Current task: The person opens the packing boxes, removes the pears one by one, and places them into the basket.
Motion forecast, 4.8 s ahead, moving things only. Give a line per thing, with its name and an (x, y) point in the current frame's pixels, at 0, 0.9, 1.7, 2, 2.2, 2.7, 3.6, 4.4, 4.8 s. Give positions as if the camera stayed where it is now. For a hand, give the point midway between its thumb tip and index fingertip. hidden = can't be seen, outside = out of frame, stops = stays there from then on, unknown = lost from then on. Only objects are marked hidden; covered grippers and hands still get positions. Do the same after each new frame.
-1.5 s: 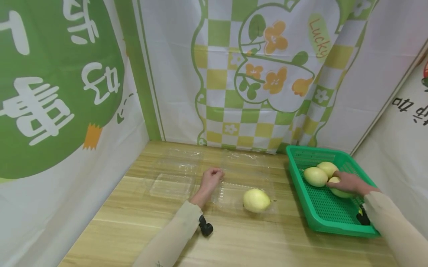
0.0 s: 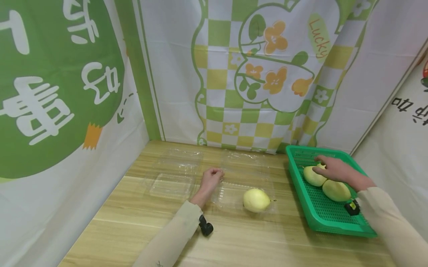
pale yellow pear: (256, 200) (256, 200) (256, 200) (256, 200) (256, 200) (254, 200) (253, 198) (256, 190) (267, 180)
right hand: (304, 164) (275, 167) (251, 181) (245, 185) (241, 188) (236, 195) (235, 195) (239, 187) (250, 177)

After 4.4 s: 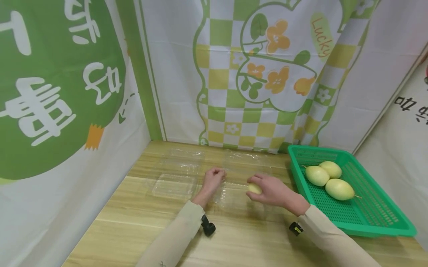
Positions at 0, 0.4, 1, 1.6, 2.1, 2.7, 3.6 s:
pale yellow pear: (258, 191) (269, 180) (291, 168) (311, 167) (315, 174) (317, 183) (320, 191)
right hand: (241, 187) (252, 177) (271, 164) (292, 160) (295, 167) (296, 175) (296, 179)

